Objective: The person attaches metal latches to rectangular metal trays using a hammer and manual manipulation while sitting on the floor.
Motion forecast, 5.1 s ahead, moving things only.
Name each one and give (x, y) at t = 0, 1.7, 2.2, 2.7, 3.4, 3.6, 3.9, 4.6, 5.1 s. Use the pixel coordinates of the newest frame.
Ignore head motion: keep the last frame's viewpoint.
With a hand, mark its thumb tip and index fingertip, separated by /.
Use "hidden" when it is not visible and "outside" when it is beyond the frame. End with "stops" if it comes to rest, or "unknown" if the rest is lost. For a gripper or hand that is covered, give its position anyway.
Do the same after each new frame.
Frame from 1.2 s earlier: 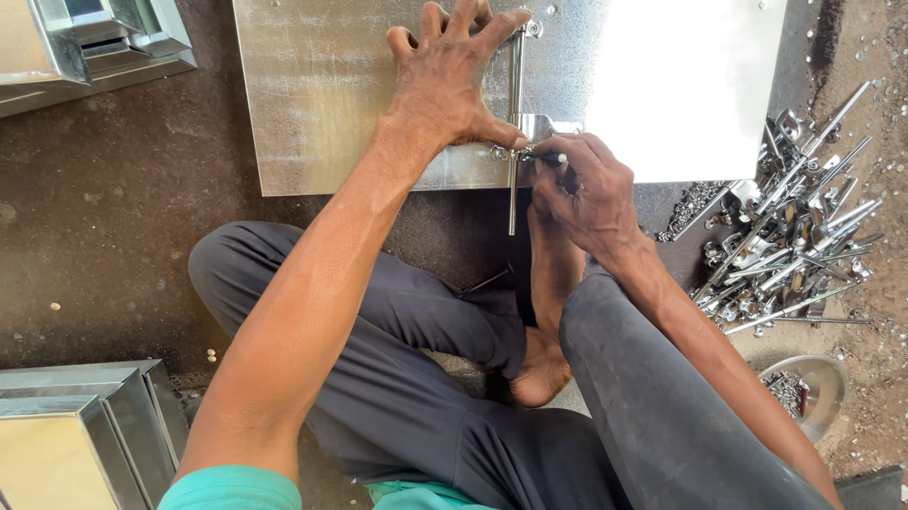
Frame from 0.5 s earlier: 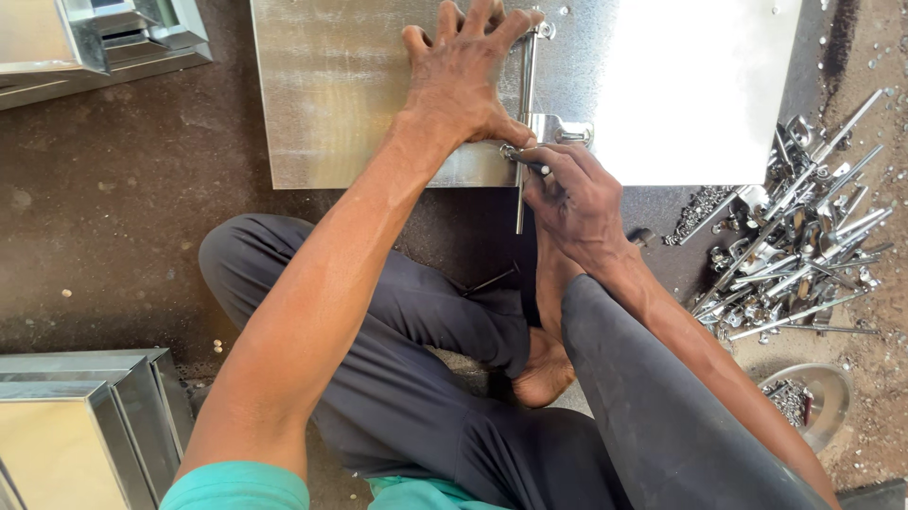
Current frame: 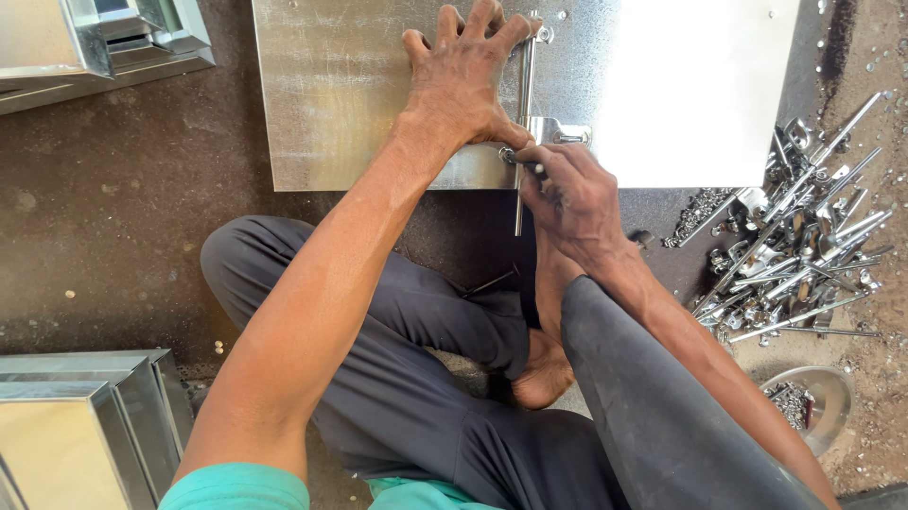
latch bolt with hasp: (526, 126) (527, 128) (527, 125) (530, 129) (509, 120) (520, 132) (513, 133) (512, 130) (504, 122)
black marker pen: (532, 164) hidden hidden (642, 160) (534, 156) (638, 162) (600, 159) (597, 134) (629, 227)
small metal bolt guide bracket: (518, 156) (521, 153) (522, 147) (524, 153) (434, 229) stops
left hand: (523, 151)/(530, 34) (528, 152)/(503, 50) (530, 150)/(502, 53) (529, 157)/(518, 27) (463, 97)/(483, 65) (543, 141)/(536, 108) (563, 163)/(561, 129) (554, 154)/(558, 134) (512, 99)/(519, 24)

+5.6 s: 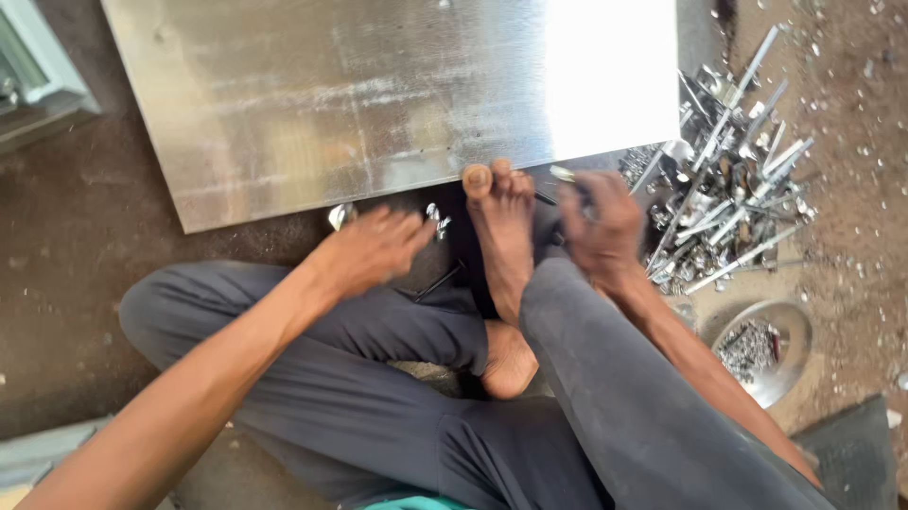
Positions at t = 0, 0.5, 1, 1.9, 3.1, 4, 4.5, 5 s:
rectangular sheet metal tray: (404, 71) (425, 67) (444, 67) (431, 44) (448, 55) (448, 55) (445, 51) (442, 63)
latch bolt with hasp: (386, 224) (334, 240) stops
wooden-handled hammer: (597, 274) (597, 274) (597, 274) (597, 274) (611, 247) (630, 165) (759, 31) (655, 129)
large flat-headed nail punch: (441, 280) (441, 280) (441, 280) (441, 280) (424, 127) (434, 112) (127, 120) (389, 129)
left hand: (410, 257)/(441, 216) (308, 171)/(343, 183) (337, 186)/(355, 186) (342, 194)/(363, 195) (436, 129)/(434, 114) (448, 129)/(448, 112) (149, 117)/(153, 114) (393, 127)/(397, 114)
right hand: (568, 186)/(575, 175) (623, 149)/(614, 142) (650, 142)/(647, 151) (646, 145)/(648, 145) (629, 301)/(636, 267) (657, 210)/(653, 207) (680, 80)/(719, 69) (653, 183)/(656, 191)

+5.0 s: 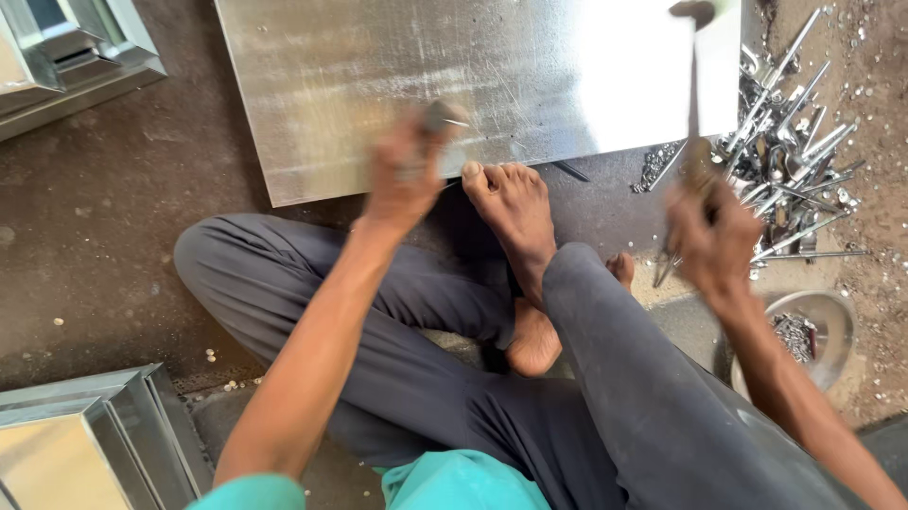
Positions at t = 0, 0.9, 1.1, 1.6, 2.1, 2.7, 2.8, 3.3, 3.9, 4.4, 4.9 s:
rectangular sheet metal tray: (482, 60) (482, 60) (493, 71) (492, 81) (516, 70) stops
wooden-handled hammer: (695, 127) (695, 163) (780, 75) (789, 69) (613, 218) (647, 213) (682, 213) (683, 256) (638, 212) (728, 260) (631, 219)
large flat-headed nail punch: (437, 125) (430, 109) (184, 99) (209, 111) (493, 137) (493, 125) (498, 132) (497, 137) (495, 118) (534, 135) (512, 116)
left hand: (437, 126)/(440, 113) (430, 110)/(426, 84) (220, 97)/(238, 98) (215, 116)/(223, 113) (502, 146)/(500, 128) (495, 137)/(496, 117) (499, 140)/(500, 118) (493, 143)/(498, 128) (500, 136)/(513, 126) (529, 143)/(528, 126) (528, 117)/(531, 110)
right hand: (686, 186)/(688, 195) (701, 220)/(713, 220) (717, 120)/(742, 125) (716, 123)/(749, 115) (628, 279)/(637, 252) (651, 271)/(658, 240) (673, 279)/(676, 261) (651, 276)/(652, 260) (641, 278)/(645, 253) (680, 285)/(685, 273) (641, 281)/(648, 270)

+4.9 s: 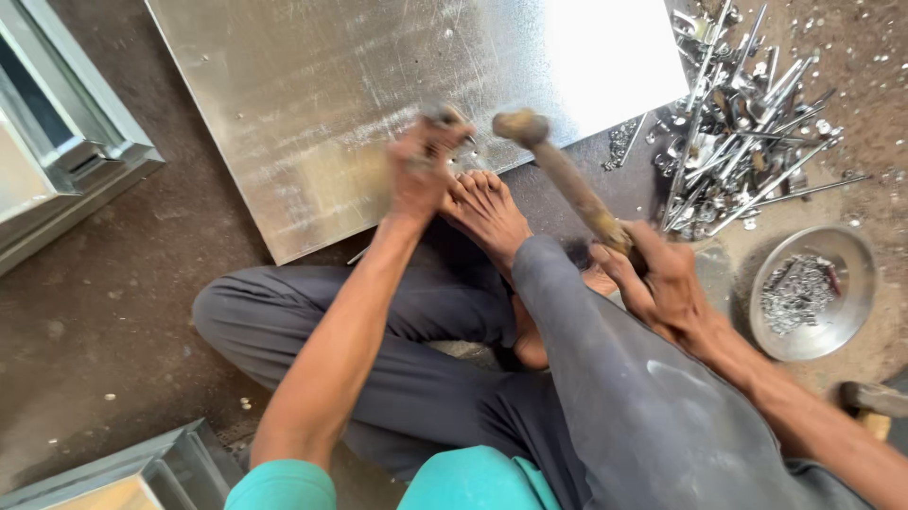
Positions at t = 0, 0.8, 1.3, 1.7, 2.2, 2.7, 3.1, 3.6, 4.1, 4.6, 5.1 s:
rectangular sheet metal tray: (418, 68) (418, 68) (418, 68) (418, 68) (418, 68) (405, 47) (401, 67) (397, 63) (377, 46) stops
wooden-handled hammer: (579, 195) (623, 139) (633, 158) (699, 178) (587, 168) outside (577, 114) (495, 136) (539, 124) (537, 90) (567, 96)
large flat-headed nail punch: (445, 126) (481, 89) (490, 108) (491, 117) (481, 110) (211, 186) (217, 190) (208, 189) (421, 79) (435, 71) (410, 74)
left hand: (464, 124)/(466, 118) (496, 102)/(491, 83) (489, 114)/(494, 96) (499, 128)/(502, 102) (476, 116)/(480, 104) (201, 183)/(208, 183) (221, 186)/(226, 192) (211, 176)/(212, 180) (412, 74)/(409, 68) (421, 78)/(415, 65) (408, 57)/(411, 49)
right hand: (598, 251)/(606, 239) (628, 207)/(633, 203) (637, 224)/(642, 215) (670, 231)/(675, 221) (613, 220)/(621, 222) (665, 79)/(688, 74) (598, 166)/(608, 156) (518, 176)/(526, 135) (551, 177)/(558, 141) (569, 155)/(570, 149) (567, 166)/(572, 134)

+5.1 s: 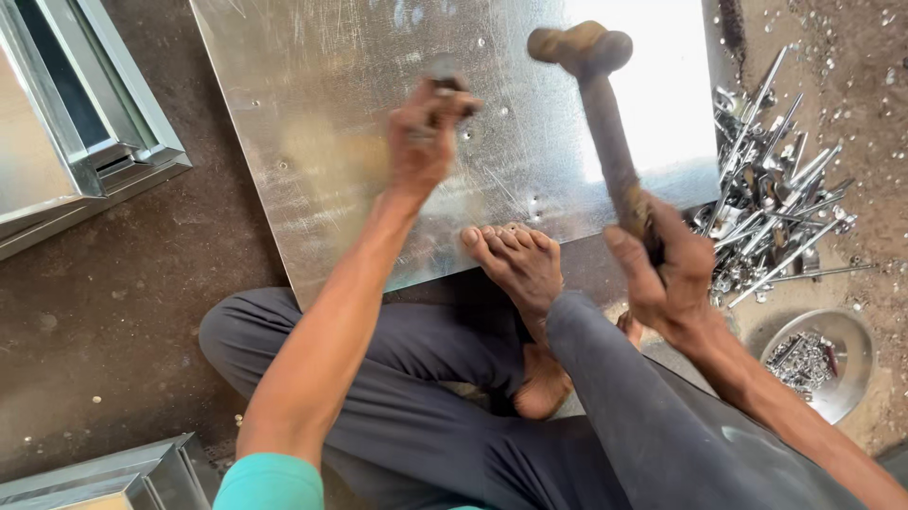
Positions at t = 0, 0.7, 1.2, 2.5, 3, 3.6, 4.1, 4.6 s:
latch bolt with hasp: hidden hidden hidden (446, 255) (381, 252) (325, 254) stops
wooden-handled hammer: (614, 153) (647, 148) (655, 308) (619, 293) stops
large flat-headed nail punch: (448, 99) (477, 89) (437, 259) (491, 296) (491, 296) (491, 296) hidden hidden
small metal bolt guide bracket: hidden hidden hidden (413, 264) (369, 246) (365, 249) (468, 201) (475, 216)
left hand: (460, 91)/(462, 82) (489, 97)/(489, 91) (444, 259)/(443, 260) (412, 268)/(410, 245) (372, 263)/(364, 230) (365, 263)/(361, 250) (464, 223)/(467, 203) (471, 237)/(469, 215)
right hand: (612, 227)/(619, 195) (632, 217)/(637, 194) (670, 348)/(678, 315) (640, 155)/(639, 152) (641, 151)/(643, 147) (609, 185)/(610, 183) (485, 219)/(485, 206) (501, 217)/(497, 206)

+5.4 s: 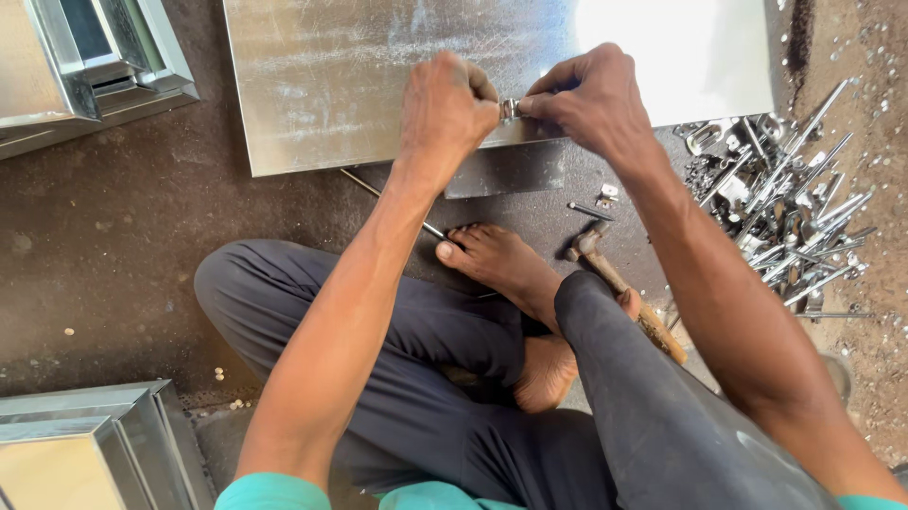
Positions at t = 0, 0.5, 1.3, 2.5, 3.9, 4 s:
rectangular sheet metal tray: (499, 60) (504, 36) outside outside (446, 40) (448, 42)
steel anvil block: (505, 170) (505, 170) (505, 170) (534, 177) hidden hidden
left hand: (485, 99)/(491, 97) (380, 174)/(374, 173) (617, 149)/(661, 181) (533, 83)/(540, 95) (483, 189)/(475, 174) (484, 188)/(470, 162)
right hand: (531, 100)/(535, 91) (494, 176)/(507, 128) outside (550, 184)/(552, 150) (628, 183)/(627, 191) (639, 248)/(645, 235)

